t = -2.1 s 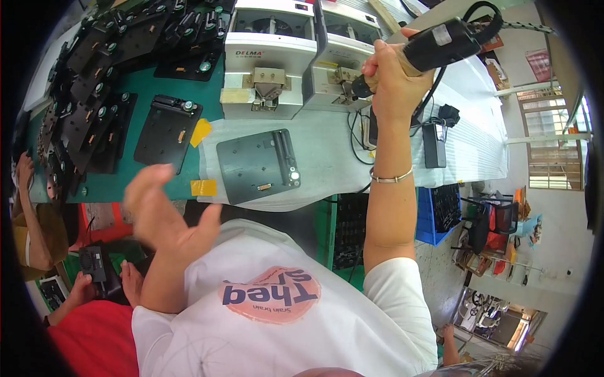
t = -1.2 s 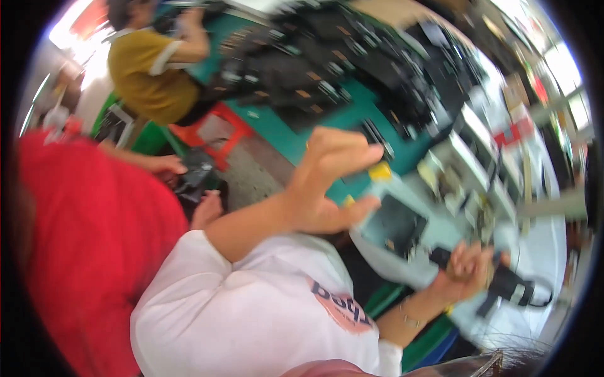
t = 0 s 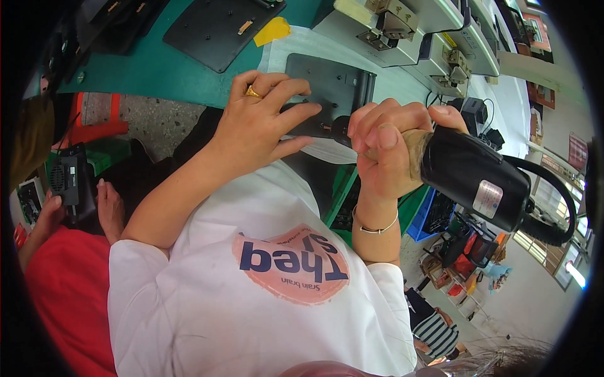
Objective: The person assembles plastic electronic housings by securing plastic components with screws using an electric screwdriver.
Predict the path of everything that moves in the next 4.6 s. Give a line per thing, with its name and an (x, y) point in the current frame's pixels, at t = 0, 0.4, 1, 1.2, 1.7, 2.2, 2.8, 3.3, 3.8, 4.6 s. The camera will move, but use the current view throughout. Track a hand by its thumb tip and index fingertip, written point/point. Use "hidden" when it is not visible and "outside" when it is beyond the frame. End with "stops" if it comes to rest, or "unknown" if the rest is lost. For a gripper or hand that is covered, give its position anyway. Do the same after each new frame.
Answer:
black electric screwdriver: (439, 162) (437, 154) (425, 170) (413, 167) (478, 206) (463, 182) (456, 181) (454, 173) (453, 170) (457, 174)
black plastic housing plate: (328, 94) (328, 95) (329, 93) (328, 89) (327, 113) outside (226, 21) (233, 24) (244, 13) outside
left hand: (299, 140)/(313, 112) (304, 144)/(313, 115) (303, 143)/(317, 114) (304, 140)/(317, 107) (309, 146)/(345, 91) outside (277, 31)/outside (267, 18)/outside (281, 6)/outside unknown
right hand: (380, 126)/(439, 105) (376, 123)/(439, 91) (361, 128)/(423, 113) (351, 116)/(411, 107) (483, 193)/(511, 182) (460, 161)/(484, 151) (451, 158)/(474, 147) (444, 150)/(469, 138) (437, 147)/(465, 135) (453, 157)/(473, 146)

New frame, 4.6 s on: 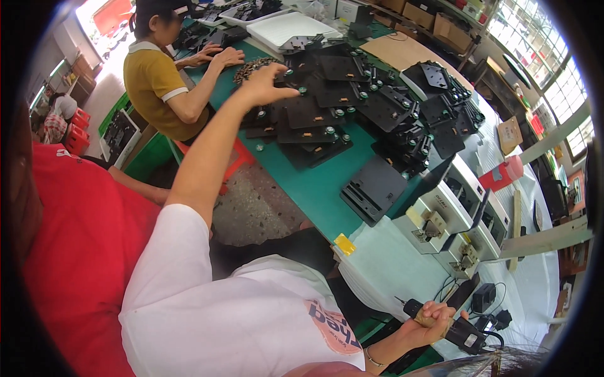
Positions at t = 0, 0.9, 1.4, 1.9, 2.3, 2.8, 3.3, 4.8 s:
black electric screwdriver: (447, 326) (446, 317) (445, 313) (450, 329) (471, 319) (482, 270) (485, 251) (450, 304)
black plastic housing plate: (258, 115) (245, 108) (240, 106) (301, 115) (360, 245) (377, 268) (376, 267) (378, 261)
left hand: (294, 97)/(285, 69) (225, 136)/(248, 91) (224, 132)/(233, 85) (271, 143)/(303, 79) (327, 262)/(376, 229) (352, 286)/(394, 258) (353, 285)/(394, 257) (366, 291)/(384, 292)
right hand: (446, 312)/(466, 308) (443, 302)/(463, 294) (442, 300)/(462, 293) (448, 315)/(468, 307) (475, 307)/(498, 301) (475, 245)/(504, 245) (468, 229)/(495, 222) (436, 289)/(464, 283)

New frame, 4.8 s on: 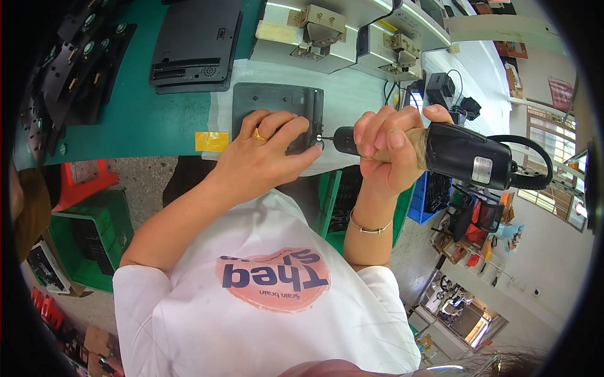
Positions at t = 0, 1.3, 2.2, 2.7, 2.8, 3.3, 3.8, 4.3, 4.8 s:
black electric screwdriver: (429, 149) (412, 169) (458, 65) (443, 30) (438, 22) (435, 176) (421, 176) (417, 186) (415, 188)
left hand: (291, 164)/(313, 155) (292, 165)/(312, 156) (291, 161)/(317, 151) (293, 162)/(313, 150) (293, 163)/(311, 149) (292, 161)/(311, 145) (297, 163)/(315, 147) (298, 163)/(316, 146) (311, 148)/(313, 145)
right hand: (394, 133)/(434, 104) (354, 145)/(408, 135) (409, 23)/(461, 16) outside outside (398, 160)/(441, 130) (377, 154)/(424, 133) (374, 159)/(429, 146) (372, 161)/(429, 147)

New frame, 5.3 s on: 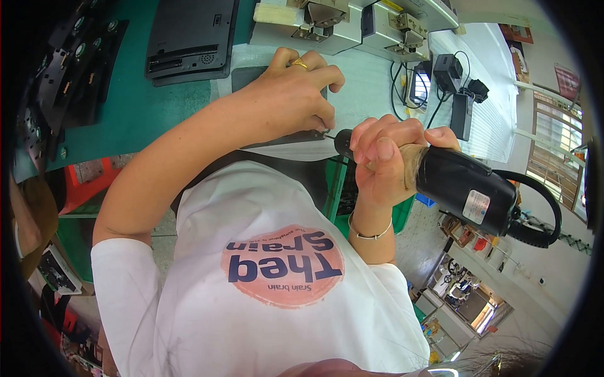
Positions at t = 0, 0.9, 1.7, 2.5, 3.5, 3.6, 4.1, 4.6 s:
black electric screwdriver: (427, 172) (502, 126) (497, 88) (446, 141) (384, 128) (391, 132) (377, 134) (402, 133)
left hand: (316, 130)/(322, 127) (285, 150)/(303, 108) (280, 150)/(299, 100) (267, 152)/(281, 137) (278, 142)/(276, 130) (279, 140)/(276, 133) (279, 138)/(278, 129) (278, 144)/(280, 134)
right hand: (377, 140)/(436, 128) (501, 95)/(522, 103) (472, 49)/(506, 53) (402, 124)/(448, 92) (301, 124)/(359, 70) (312, 123)/(371, 70) (304, 121)/(356, 85) (345, 123)/(394, 94)

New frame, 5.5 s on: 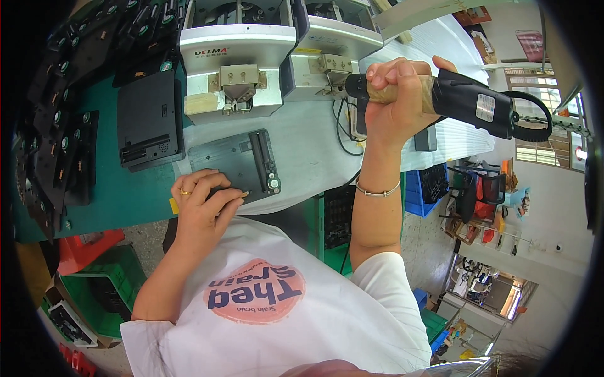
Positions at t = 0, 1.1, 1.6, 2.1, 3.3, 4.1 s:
black electric screwdriver: (436, 96) (458, 147) (420, 186) (418, 168) (335, 222) (292, 213)
right hand: (403, 65)/(439, 54) (442, 129)/(464, 106) (409, 181)/(444, 138) (404, 155)/(439, 118) (285, 220)/(333, 169) (243, 207)/(279, 159)

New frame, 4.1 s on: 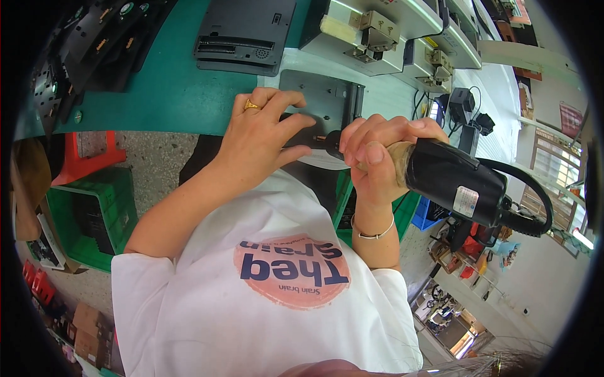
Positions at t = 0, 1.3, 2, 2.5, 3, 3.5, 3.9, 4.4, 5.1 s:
black electric screwdriver: (417, 168) (465, 179) (474, 174) (469, 172) (473, 189) (490, 208) (475, 201) (472, 175) (465, 168)
black plastic housing plate: (319, 108) (324, 111) (218, 36) outside (238, 18) (244, 12) (251, 18) stops
left hand: (299, 151)/(305, 127) (301, 144)/(323, 101) (217, 100)/(189, 14) (236, 31)/outside (172, 26)/(261, 14) outside/(265, 14) outside unknown
right hand: (366, 146)/(418, 116) (458, 155)/(484, 141) (478, 160)/(494, 150) (469, 156)/(484, 145) (474, 172)/(488, 161) (496, 199)/(506, 198) (481, 193)/(495, 186) (476, 161)/(488, 147) (465, 150)/(483, 138)

